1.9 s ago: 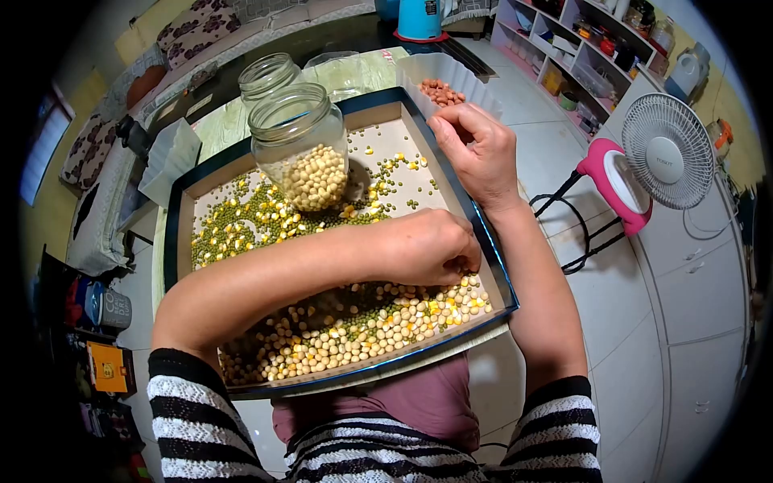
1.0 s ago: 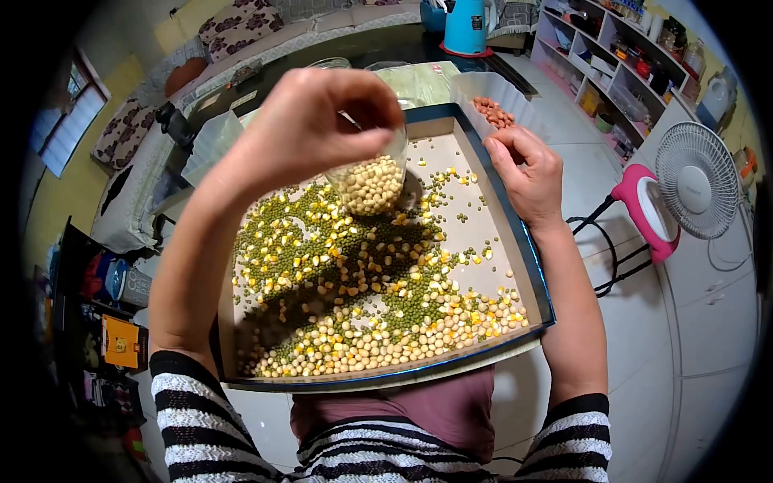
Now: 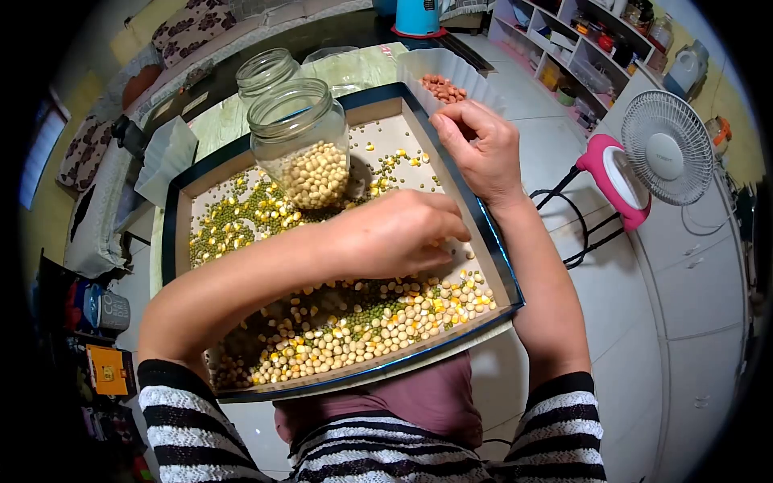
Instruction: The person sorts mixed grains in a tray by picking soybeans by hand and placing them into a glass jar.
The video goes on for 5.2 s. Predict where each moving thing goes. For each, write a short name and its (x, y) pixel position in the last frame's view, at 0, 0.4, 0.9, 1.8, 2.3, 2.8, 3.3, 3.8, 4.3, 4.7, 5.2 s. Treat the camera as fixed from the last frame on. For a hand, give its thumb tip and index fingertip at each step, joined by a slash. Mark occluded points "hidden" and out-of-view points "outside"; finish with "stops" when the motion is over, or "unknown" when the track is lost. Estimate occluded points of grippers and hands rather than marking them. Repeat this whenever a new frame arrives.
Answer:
left hand: (446, 257)/(463, 240) (461, 272)/(466, 262) (472, 288)/(482, 275) (301, 96)/(308, 85) (336, 135)/(344, 118) (387, 280)/(411, 265) (401, 280)/(414, 270) (326, 128)/(324, 113) (304, 108)/(312, 92) (395, 279)/(416, 262) (386, 279)/(393, 264)

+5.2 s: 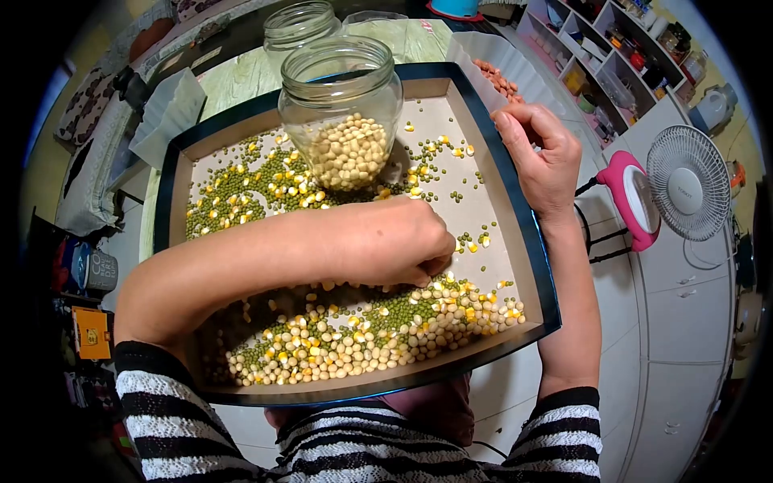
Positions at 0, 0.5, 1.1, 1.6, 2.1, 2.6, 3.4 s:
left hand: (419, 283)/(427, 266) (431, 300)/(442, 285) (363, 39)/(362, 23) (400, 221)/(408, 195) (420, 305)/(439, 289) (419, 298)/(429, 292) (329, 48)/(342, 31)

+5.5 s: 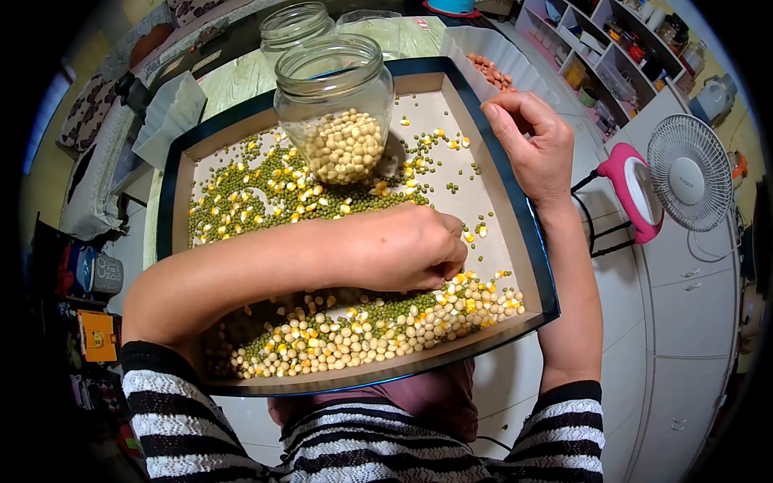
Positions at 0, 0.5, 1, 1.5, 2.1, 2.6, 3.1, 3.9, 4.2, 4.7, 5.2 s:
left hand: (436, 282)/(446, 271) (455, 292)/(462, 284) (448, 298)/(458, 287) (439, 227)/(461, 213) (403, 117)/(422, 98) (467, 295)/(488, 284) (453, 285)/(462, 281) (334, 55)/(336, 42) (437, 253)/(459, 233) (445, 306)/(461, 297) (454, 277)/(466, 267)

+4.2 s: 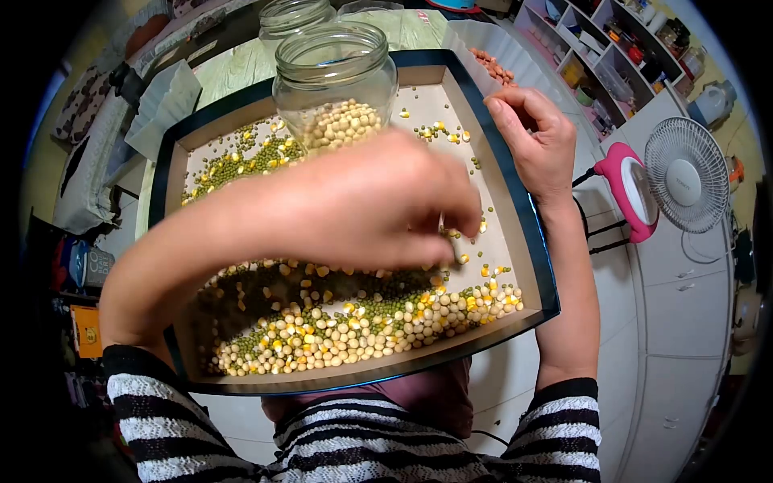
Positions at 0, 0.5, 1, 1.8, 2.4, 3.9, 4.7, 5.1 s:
left hand: (440, 249)/(463, 228) (445, 302)/(461, 293) (456, 273)/(468, 263) (431, 133)/(443, 110) (450, 305)/(469, 296) (360, 42)/(374, 29) (477, 295)/(498, 284) (467, 300)/(483, 290)

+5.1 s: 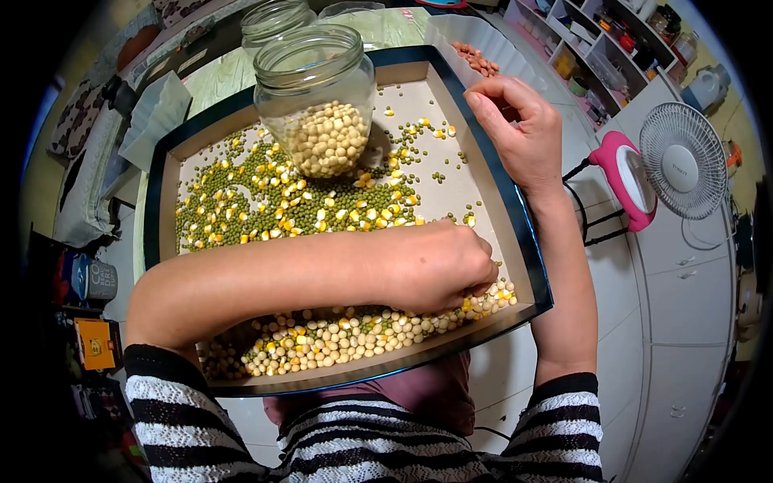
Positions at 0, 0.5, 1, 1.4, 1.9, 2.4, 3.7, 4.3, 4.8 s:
left hand: (456, 297)/(472, 287) (450, 268)/(468, 256) (312, 46)/(317, 28) (468, 283)/(491, 272) (466, 280)/(472, 275) (477, 288)/(482, 278) (470, 275)/(496, 257) (487, 293)/(494, 286) (465, 277)/(469, 269)

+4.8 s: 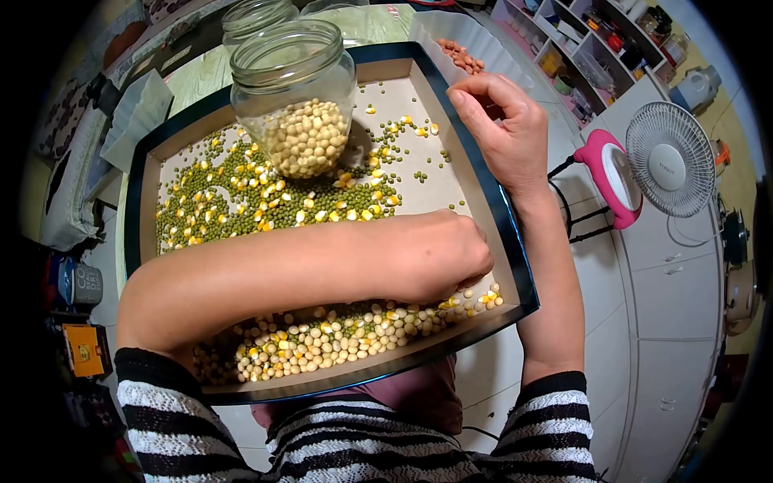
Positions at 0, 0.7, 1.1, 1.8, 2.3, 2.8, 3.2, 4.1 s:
left hand: (451, 282)/(455, 274) (469, 296)/(473, 288) (470, 291)/(468, 282) (455, 290)/(455, 286) (283, 32)/(291, 19) (436, 244)/(461, 229) (470, 301)/(477, 295) (468, 298)/(492, 293)

